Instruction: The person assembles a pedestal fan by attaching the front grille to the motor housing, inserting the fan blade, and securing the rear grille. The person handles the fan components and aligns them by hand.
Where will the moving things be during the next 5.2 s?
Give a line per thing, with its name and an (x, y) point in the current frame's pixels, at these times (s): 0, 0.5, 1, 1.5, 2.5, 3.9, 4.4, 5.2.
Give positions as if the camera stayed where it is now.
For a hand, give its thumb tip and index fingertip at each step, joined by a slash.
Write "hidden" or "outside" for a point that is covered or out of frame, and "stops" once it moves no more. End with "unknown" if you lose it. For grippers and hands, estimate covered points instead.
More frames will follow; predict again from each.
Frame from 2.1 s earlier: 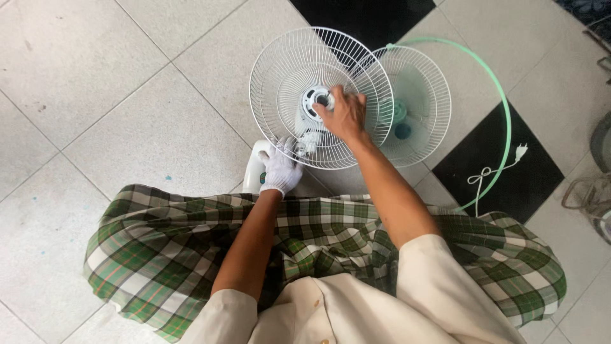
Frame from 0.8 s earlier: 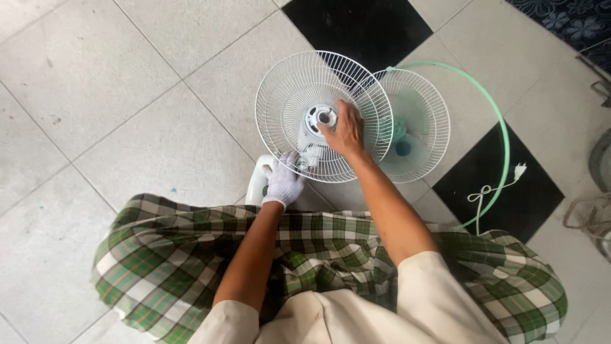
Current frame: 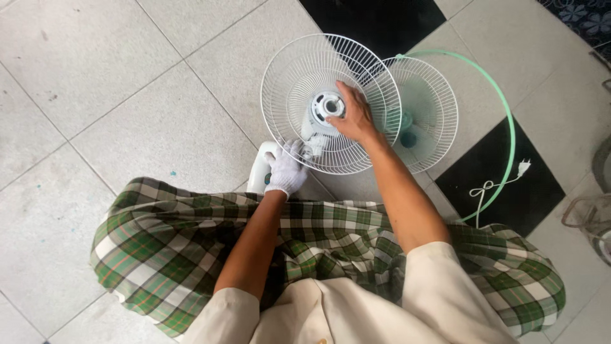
white plastic lock nut: (331, 105) (330, 104) (330, 104) (329, 105) (330, 103) (347, 105) (345, 106) (339, 102)
left hand: (310, 159)/(298, 139) (309, 161)/(298, 139) (310, 161)/(299, 138) (310, 161)/(299, 139) (310, 160)/(298, 139) (361, 123)/(335, 94) (348, 124)/(338, 100) (338, 119)/(344, 94)
right hand: (329, 118)/(342, 82) (318, 116)/(337, 93) (316, 111)/(338, 96) (320, 115)/(338, 94) (322, 114)/(342, 96) (371, 149)/(372, 139) (374, 148)/(376, 136) (367, 147)/(367, 135)

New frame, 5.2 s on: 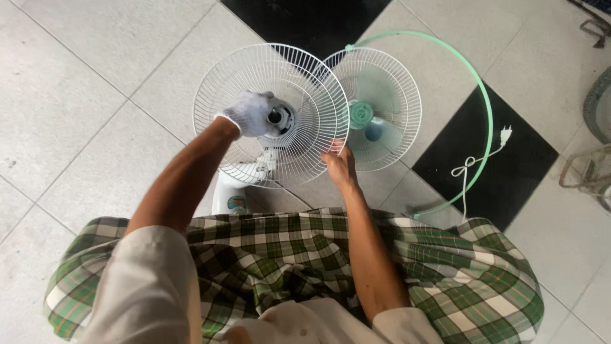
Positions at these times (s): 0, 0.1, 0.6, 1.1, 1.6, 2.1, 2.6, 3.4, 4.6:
white plastic lock nut: (275, 117) (274, 115) (276, 118) (277, 121) (272, 123) (263, 120) (264, 117) (273, 122) (270, 128)
white fan body with wire grille: (273, 118) (272, 117) (275, 117) (275, 121) (271, 123) (264, 122) (262, 119) (272, 122) (265, 127)
left hand: (277, 136)/(281, 105) (277, 136)/(280, 106) (290, 127)/(256, 118) (294, 129)/(263, 119) (277, 144)/(259, 119) (265, 143)/(264, 119) (265, 139)/(266, 112) (225, 160)/(225, 155) (287, 131)/(259, 124)
right hand: (323, 154)/(322, 141) (323, 152)/(323, 139) (329, 154)/(327, 143) (326, 157)/(325, 145) (325, 157)/(327, 144) (317, 154)/(315, 143) (315, 153)/(318, 141) (325, 150)/(331, 147) (313, 171)/(333, 158)

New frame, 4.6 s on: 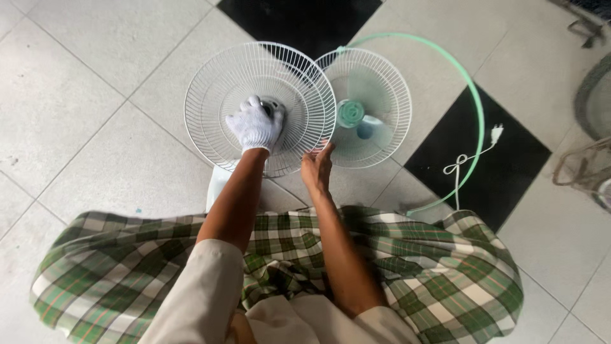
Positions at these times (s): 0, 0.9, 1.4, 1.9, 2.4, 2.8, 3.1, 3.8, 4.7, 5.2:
white fan body with wire grille: (263, 111) (265, 107) (264, 108) (275, 102) (273, 102) (272, 105) (272, 104) (264, 109) (257, 108) (265, 108)
translucent green fan blade: (350, 114) (350, 114) (350, 114) (350, 114) (350, 114) (355, 102) (367, 84) (287, 79) (280, 68) (272, 72)
left hand: (281, 111)/(256, 106) (285, 103)/(258, 99) (285, 106)/(259, 94) (279, 158)/(263, 131) (279, 175)/(276, 151) (278, 175)/(274, 152) (280, 176)/(274, 154) (279, 187)/(271, 152) (274, 178)/(267, 156) (218, 129)/(222, 124)
right hand: (309, 152)/(327, 140) (309, 151)/(327, 138) (312, 152)/(329, 139) (319, 139)/(335, 130) (371, 122)/(387, 113) (380, 120)/(386, 115) (397, 96)/(396, 96) (329, 91)/(326, 92) (326, 84)/(321, 88) (318, 84)/(312, 91)

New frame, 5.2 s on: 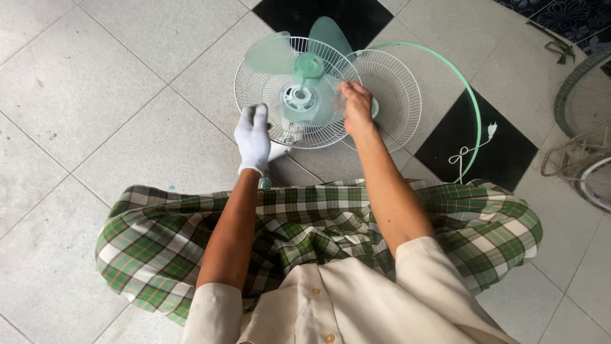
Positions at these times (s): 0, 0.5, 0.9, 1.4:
translucent green fan blade: (309, 67) (301, 75) (302, 74) (307, 79)
left hand: (264, 107)/(264, 106) (281, 115)/(286, 110) (280, 115)/(285, 110) (287, 120)/(289, 115)
right hand: (344, 82)/(339, 87) (338, 92)/(334, 92) (423, 102)/(416, 106) (340, 99)/(351, 86)

